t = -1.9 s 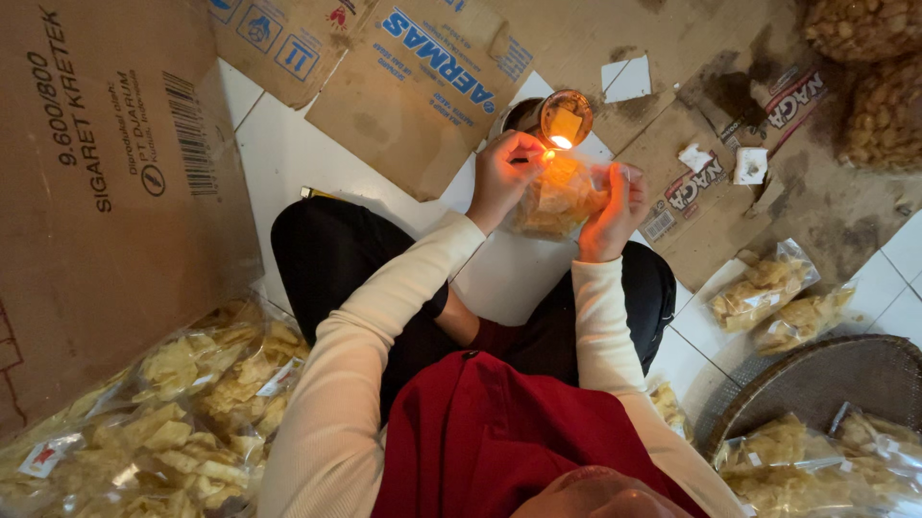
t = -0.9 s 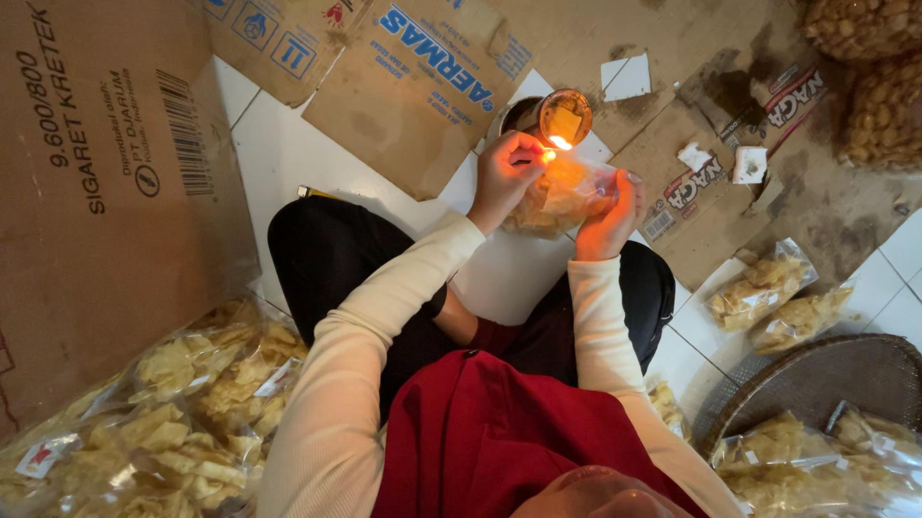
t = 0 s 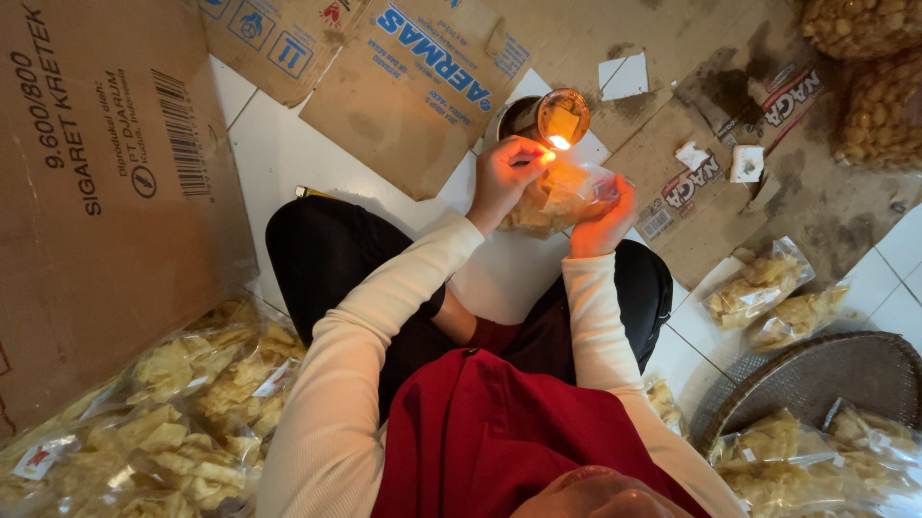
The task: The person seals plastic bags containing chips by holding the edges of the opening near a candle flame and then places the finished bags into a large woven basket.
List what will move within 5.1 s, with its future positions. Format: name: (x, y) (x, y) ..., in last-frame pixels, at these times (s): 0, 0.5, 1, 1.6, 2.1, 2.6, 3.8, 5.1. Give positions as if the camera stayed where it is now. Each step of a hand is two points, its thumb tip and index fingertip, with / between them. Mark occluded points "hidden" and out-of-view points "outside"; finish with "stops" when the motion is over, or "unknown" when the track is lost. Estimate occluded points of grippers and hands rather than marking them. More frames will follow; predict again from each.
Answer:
clear bag of chips: (553, 196) (555, 198) (545, 229) (648, 285) (895, 397) outside stops
clear bag of chips with red and white label: (663, 406) (663, 406) (663, 406) (663, 406) (663, 406) (663, 406) (688, 344) (839, 343)
large round woven basket: (824, 423) (824, 423) (824, 423) (824, 423) (824, 423) (824, 423) (824, 423) (774, 465)
left hand: (548, 160)/(542, 158) (546, 160)/(541, 159) (541, 199)/(537, 192) (523, 252)/(514, 236) (506, 255)/(502, 248) (502, 261)/(499, 256) (492, 250)/(488, 246) (497, 266)/(494, 259)
right hand: (624, 181)/(621, 187) (629, 185)/(630, 185) (561, 203)/(569, 205) (709, 322)/(699, 319) (856, 421)/(866, 420) (751, 513)/outside (639, 393)/(642, 380) (730, 409)/(730, 411)

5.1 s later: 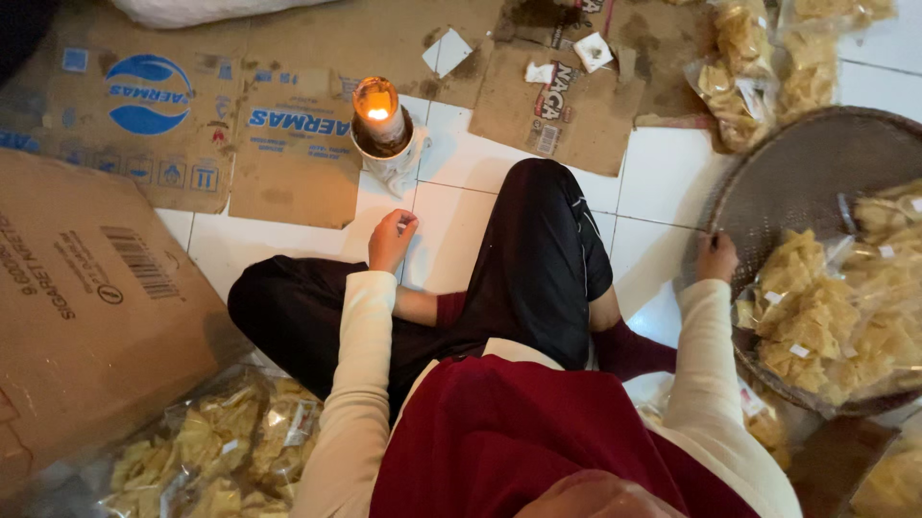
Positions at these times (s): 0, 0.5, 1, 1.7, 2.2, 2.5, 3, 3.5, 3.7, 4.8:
large round woven basket: (836, 259) (771, 283) (728, 231) (732, 245) stops
clear bag of chips with red and white label: (785, 279) (785, 279) (785, 279) (785, 279) (785, 279) (743, 295) (734, 280) (710, 252) (668, 252) (400, 299)
left hand: (415, 223)/(412, 221) (412, 223)/(408, 220) (412, 228)/(409, 225) (413, 228)/(410, 226) (412, 230)/(408, 229) (414, 232)/(410, 232) (415, 233)/(412, 232) (420, 235)/(416, 233) (425, 235)/(420, 232) (444, 285)/(452, 241)
right hand: (703, 219)/(710, 223) (641, 321)/(653, 327) (619, 330)/(633, 334) (659, 313)/(670, 317) (669, 248)/(679, 239) (677, 259)/(688, 254) (773, 251)/(772, 245) (780, 224)/(786, 218) (772, 195)/(768, 199) (667, 261)/(682, 248)

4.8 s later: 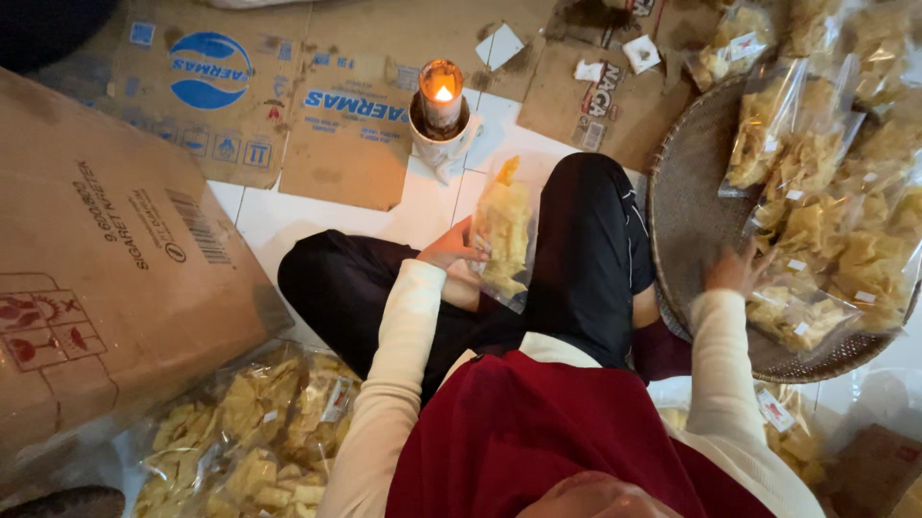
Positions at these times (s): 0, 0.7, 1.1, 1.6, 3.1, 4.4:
clear bag of chips with red and white label: (503, 233) (500, 223) (500, 216) (489, 195) (467, 229) (464, 221)
clear bag of chips with small white sticker: (797, 315) (827, 287) (782, 228) (789, 174) (764, 175) (764, 175)
left hand: (484, 258)/(493, 216) (479, 242)/(485, 208) (478, 239)/(480, 210) (483, 236)/(472, 205) (495, 240)/(472, 190) (495, 226)/(480, 198)
right hand: (705, 251)/(722, 240) (856, 275)/(874, 285) (813, 232)/(826, 234) (845, 149)/(914, 131) (497, 241)/(477, 184) (503, 207)/(489, 172)

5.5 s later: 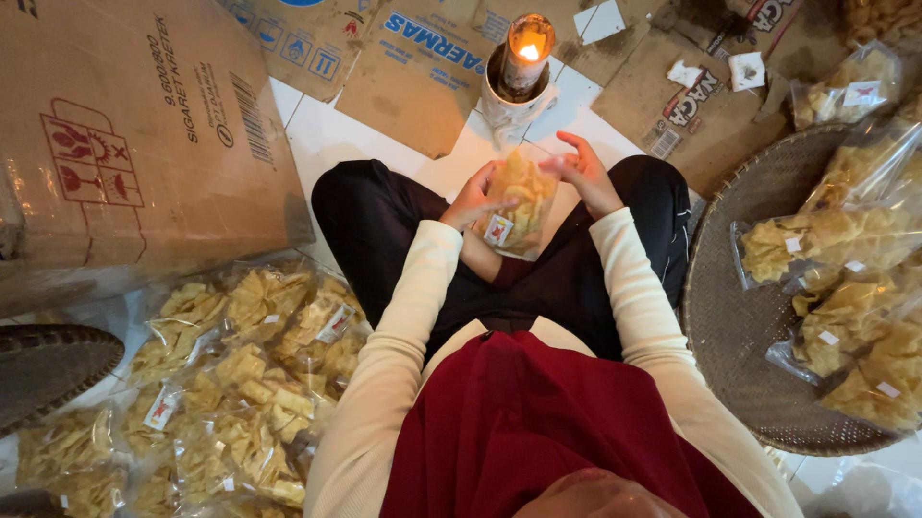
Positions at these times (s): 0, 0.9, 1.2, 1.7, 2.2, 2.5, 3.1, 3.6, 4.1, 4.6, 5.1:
clear bag of chips with red and white label: (517, 201) (525, 212) (527, 204) (527, 214) (522, 213) (523, 214) (527, 222) (532, 220) (530, 222) (521, 200) (511, 216)
left hand: (516, 203)/(515, 169) (519, 232)/(530, 189) (517, 235)/(529, 177) (525, 226)/(536, 187) (521, 225)/(520, 183) (521, 227)/(522, 187) (523, 234)/(531, 194) (525, 234)/(539, 192) (524, 236)/(538, 194) (523, 218)/(523, 171) (513, 195)/(507, 169)
right hand: (556, 161)/(558, 135) (528, 175)/(531, 169) (556, 153)/(561, 148) (553, 199)/(556, 191) (542, 204)/(549, 196) (548, 205)/(551, 199) (534, 202)/(546, 193) (541, 190)/(550, 174) (532, 197)/(535, 186) (546, 200)/(563, 129) (527, 198)/(527, 180)

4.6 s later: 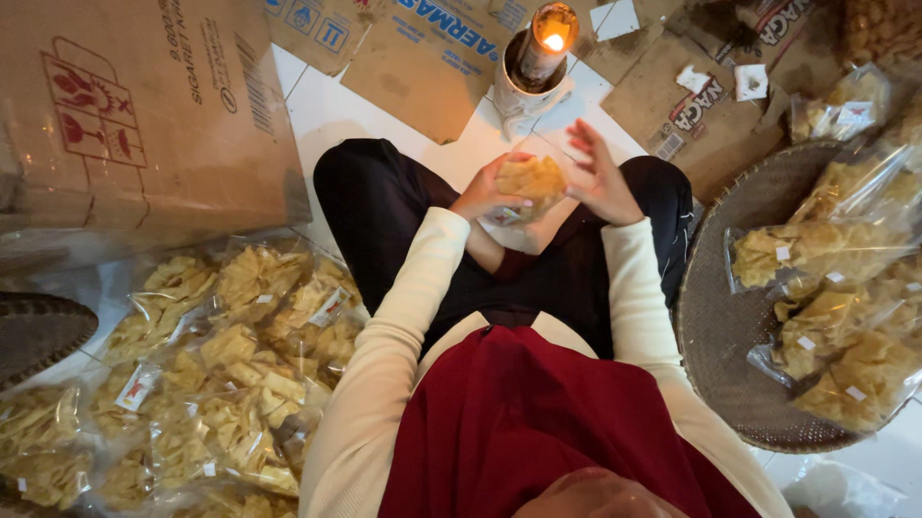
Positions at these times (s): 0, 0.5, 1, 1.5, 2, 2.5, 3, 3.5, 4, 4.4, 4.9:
clear bag of chips with red and white label: (527, 189) (516, 205) (517, 196) (518, 186) (520, 190) (530, 205) (530, 220) (531, 225) (533, 226) (531, 206) (531, 146)
left hand: (528, 207)/(531, 159) (520, 183)/(515, 157) (495, 146)/(509, 149) (482, 138)/(510, 146) (483, 141)/(498, 138) (499, 166)/(504, 162) (499, 182)/(502, 180) (537, 191)/(535, 182) (539, 189)/(535, 183) (537, 169)/(535, 164) (534, 104)/(528, 100)
right hand: (557, 190)/(578, 118) (534, 187)/(534, 169) (551, 150)/(537, 145) (545, 147)/(534, 131) (557, 137)/(526, 144) (569, 166)/(566, 160) (570, 187)/(567, 183) (571, 191)/(564, 188) (571, 192)/(567, 191) (554, 168)/(556, 156) (546, 104)/(549, 100)

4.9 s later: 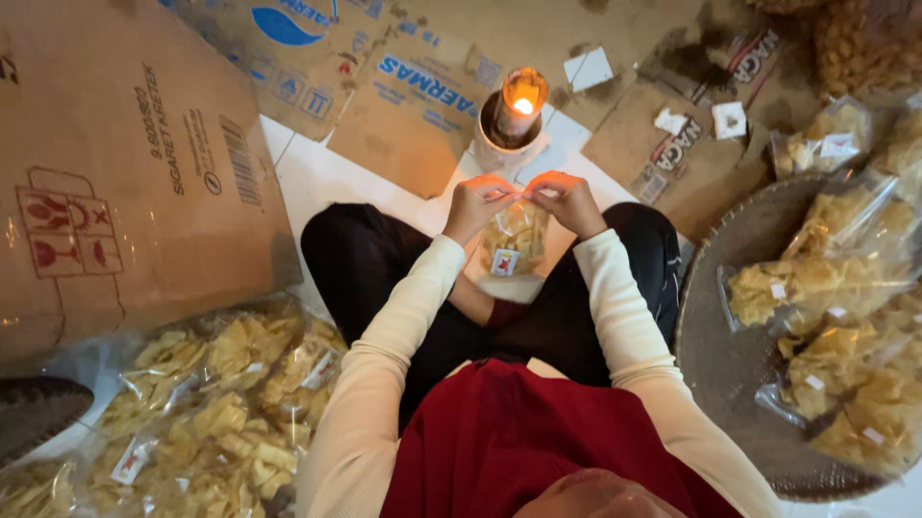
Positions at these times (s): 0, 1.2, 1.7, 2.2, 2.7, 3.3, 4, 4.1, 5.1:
clear bag of chips with red and white label: (516, 236) (504, 136) (507, 139) (501, 136) (496, 131) (491, 128) (487, 127) (487, 126) (504, 123)
left hand: (516, 197)/(510, 193) (498, 94)/(493, 93) (498, 96)/(496, 93) (491, 97)/(488, 94) (487, 98)/(483, 97) (481, 99)/(476, 98) (474, 100)/(468, 99) (473, 100)/(468, 98) (498, 103)/(493, 99)
right hand: (528, 197)/(531, 192) (533, 95)/(536, 91) (536, 93)/(533, 90) (533, 93)/(531, 90) (527, 90)/(529, 93) (527, 97)/(527, 96) (523, 95)/(523, 93) (522, 93)/(523, 94) (559, 98)/(563, 87)

